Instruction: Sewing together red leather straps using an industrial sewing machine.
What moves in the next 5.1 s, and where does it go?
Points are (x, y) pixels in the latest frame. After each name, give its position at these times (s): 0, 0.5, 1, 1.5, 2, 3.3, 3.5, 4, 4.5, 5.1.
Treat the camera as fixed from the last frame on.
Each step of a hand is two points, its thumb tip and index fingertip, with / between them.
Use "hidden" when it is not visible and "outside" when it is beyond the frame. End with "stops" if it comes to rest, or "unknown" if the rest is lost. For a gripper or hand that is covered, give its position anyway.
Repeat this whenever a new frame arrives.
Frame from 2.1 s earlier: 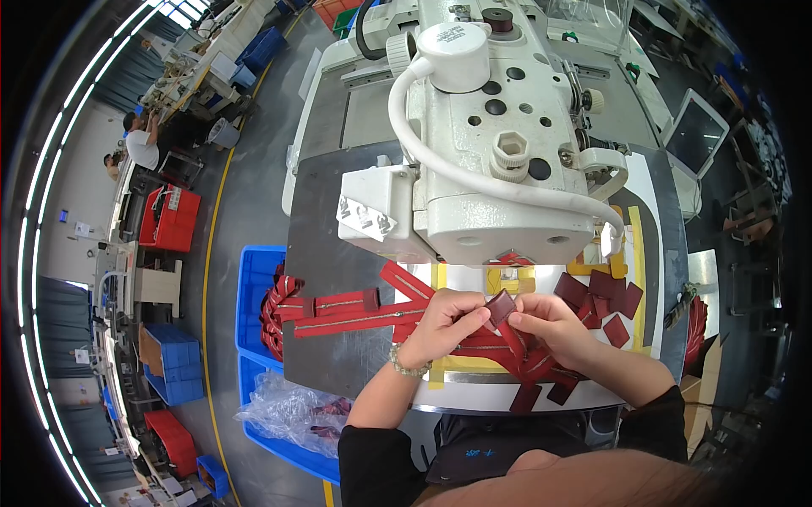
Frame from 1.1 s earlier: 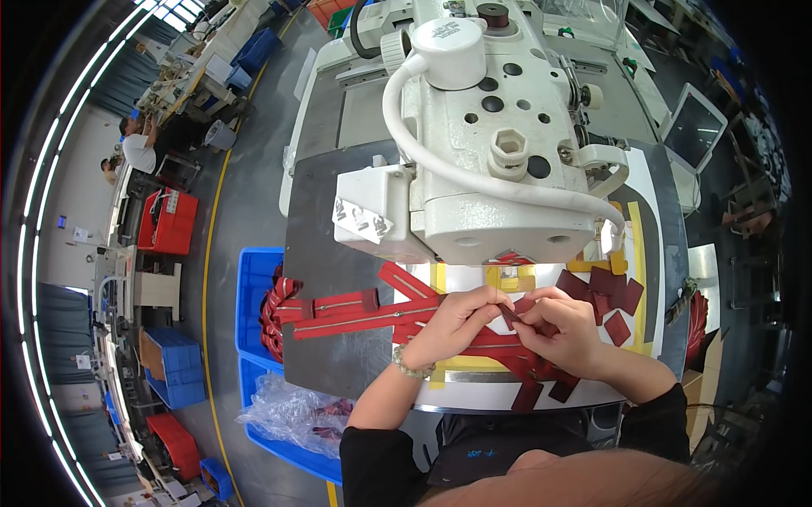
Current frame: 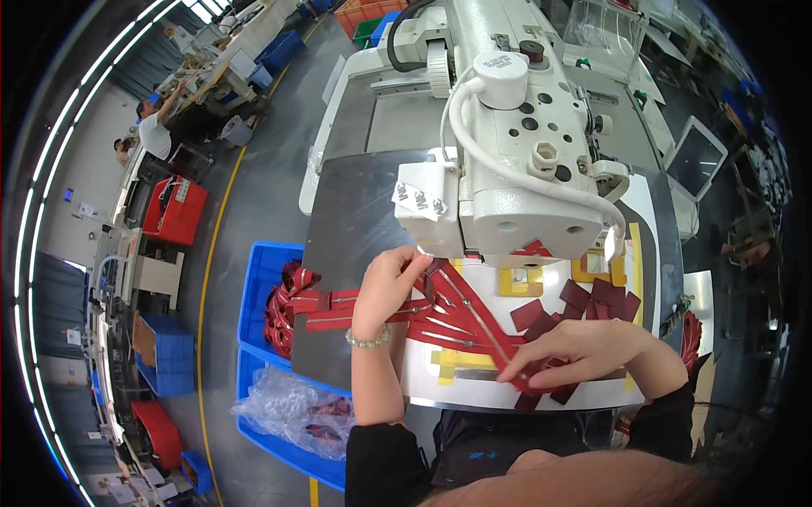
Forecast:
red zipper strap with leather end tab: (475, 313) (391, 308) (286, 324) hidden hidden hidden hidden hidden hidden hidden
dark red leather square: (563, 393) (563, 393) (563, 393) (563, 393) (563, 393) (559, 402) (564, 350) (534, 301) (533, 303) (526, 297)
left hand: (425, 258)/(418, 268) (396, 296)/(387, 237) (321, 286)/(308, 260) (480, 352)/(486, 348) (443, 497)/(426, 490) (533, 344)/(546, 343) (530, 350)/(556, 341) (517, 313)/(535, 303) (527, 322)/(531, 309) (518, 304)/(519, 300)
right hand: (530, 389)/(496, 375) (489, 411)/(461, 392) (543, 368)/(531, 351) (539, 386)/(533, 382) (531, 372)/(539, 362) (565, 408)/(563, 402) (558, 361)/(561, 365) (537, 304)/(541, 309) (540, 302)/(539, 308) (535, 300)/(532, 307)

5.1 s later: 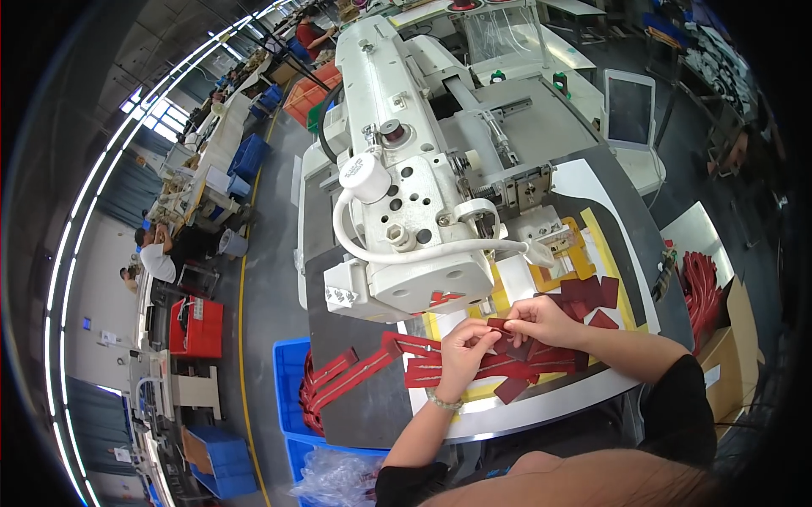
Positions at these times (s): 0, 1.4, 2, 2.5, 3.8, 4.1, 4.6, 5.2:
dark red leather square: (499, 326) (496, 331) (495, 331) (496, 331) (498, 331) (498, 331) (497, 338) (487, 307)
left hand: (495, 334)/(495, 331) (492, 334)/(487, 336) (493, 333)/(488, 342) (492, 334)/(490, 338) (497, 334)/(485, 346) (496, 334)/(486, 346) (496, 346)/(482, 349) (477, 325)/(474, 315)
right hand: (507, 326)/(509, 332) (504, 338)/(505, 338) (505, 335)/(506, 337) (505, 335)/(507, 337) (507, 335)/(509, 339) (507, 336)/(510, 340) (506, 347)/(511, 342) (487, 303)/(495, 310)

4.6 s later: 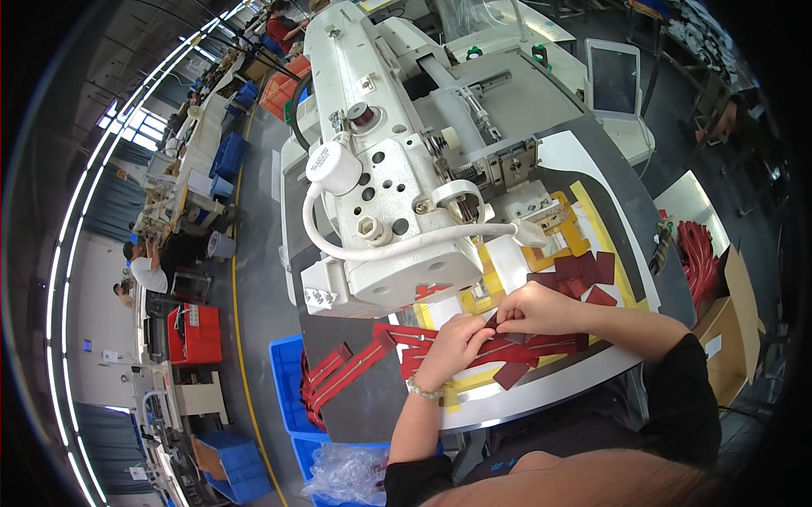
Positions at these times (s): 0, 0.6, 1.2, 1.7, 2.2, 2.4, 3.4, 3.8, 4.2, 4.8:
dark red leather square: (492, 322) (480, 292) stops
red zipper strap: (420, 355) (420, 355) (420, 355) (420, 355) (420, 355) (420, 355) (420, 355) (420, 355) (420, 355) (478, 358)
left hand: (492, 330)/(478, 334) (470, 309)/(466, 299) (476, 313)/(475, 294) (477, 310)/(475, 293) (475, 313)/(476, 296) (473, 315)/(474, 296) (446, 320)/(456, 302) (444, 320)/(455, 302) (411, 324)/(421, 311) (437, 368)/(437, 354)
right hand: (502, 331)/(507, 325) (480, 285)/(488, 292) (480, 285)/(486, 292) (481, 286)/(491, 292) (507, 305)/(495, 294) (506, 306)/(493, 298) (510, 302)/(499, 292) (505, 300)/(494, 293) (507, 300)/(497, 292) (528, 311)/(520, 303)

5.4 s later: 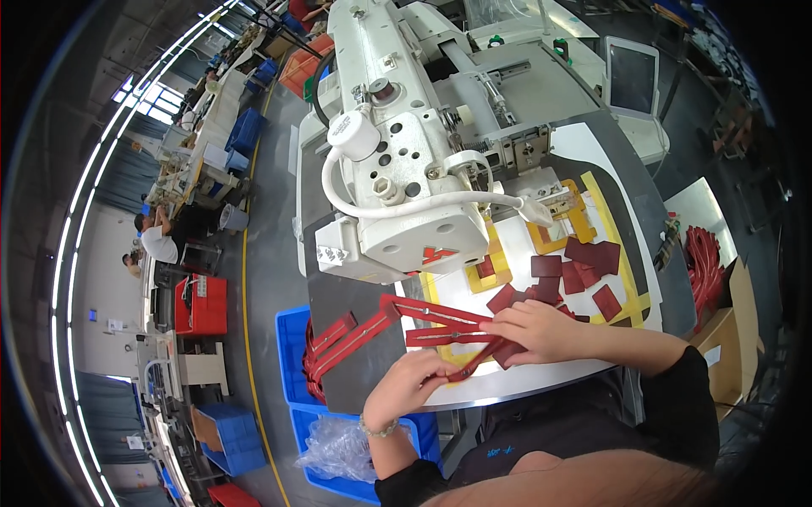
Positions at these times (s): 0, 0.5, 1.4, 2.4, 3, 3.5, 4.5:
red zipper strap: (490, 350) (518, 290) (551, 248) (560, 236) (554, 237) (568, 226) (585, 223)
left hand: (442, 377)/(448, 366) (476, 326)/(478, 316) (539, 313)/(522, 270) (522, 326)/(529, 311) (527, 328)/(523, 303) (526, 330)/(519, 301) (522, 339)/(517, 309)
right hand: (508, 359)/(490, 336) (562, 276)/(547, 262) (587, 245)/(578, 226) (511, 233)/(497, 209) (556, 283)/(540, 275) (543, 271)/(524, 259) (542, 278)/(526, 260)

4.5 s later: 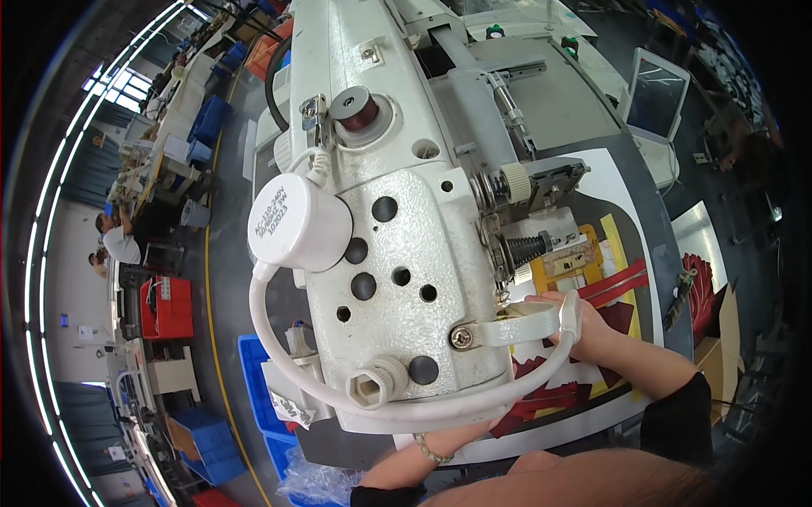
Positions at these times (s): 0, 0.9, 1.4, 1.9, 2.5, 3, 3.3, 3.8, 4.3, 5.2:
red zipper strap: (606, 288) (613, 286) (620, 281) (630, 278) (627, 281) (624, 281) (637, 277) (642, 279) (622, 281) (613, 286)

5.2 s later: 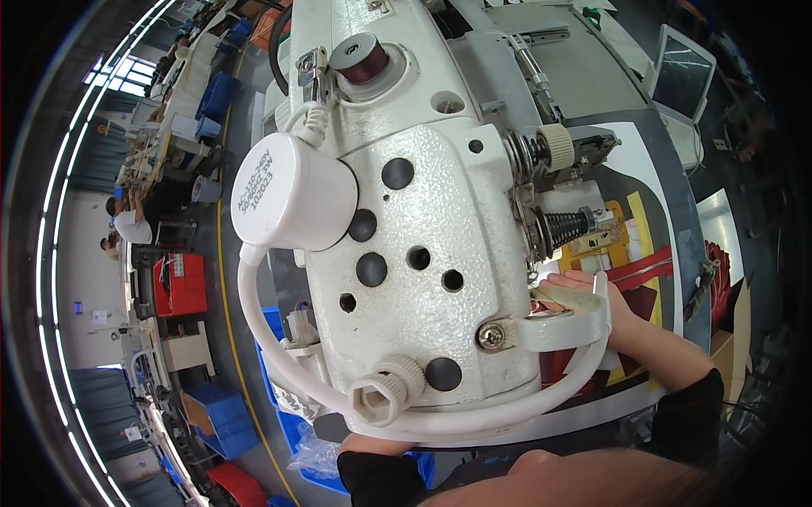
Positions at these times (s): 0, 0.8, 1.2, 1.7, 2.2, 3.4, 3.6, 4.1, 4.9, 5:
red zipper strap: (637, 270) (645, 271) (648, 270) (641, 271) (639, 271) (601, 277) (602, 275) (593, 278) stops
left hand: (521, 378)/(522, 339) (533, 373)/(532, 340) (520, 359)/(516, 339) (496, 337)/(493, 320) (497, 335)/(497, 320) (501, 331)/(502, 309) (501, 330)/(503, 308) (500, 329)/(503, 307) (483, 327)/(494, 304) (483, 331)/(494, 307)
right hand: (563, 317)/(545, 298) (549, 330)/(531, 316) (547, 325)/(545, 319) (543, 322)/(534, 315) (544, 324)/(530, 315) (539, 323)/(527, 314) (537, 324)/(525, 314) (521, 326)/(513, 307) (521, 328)/(520, 314) (521, 329)/(520, 314)

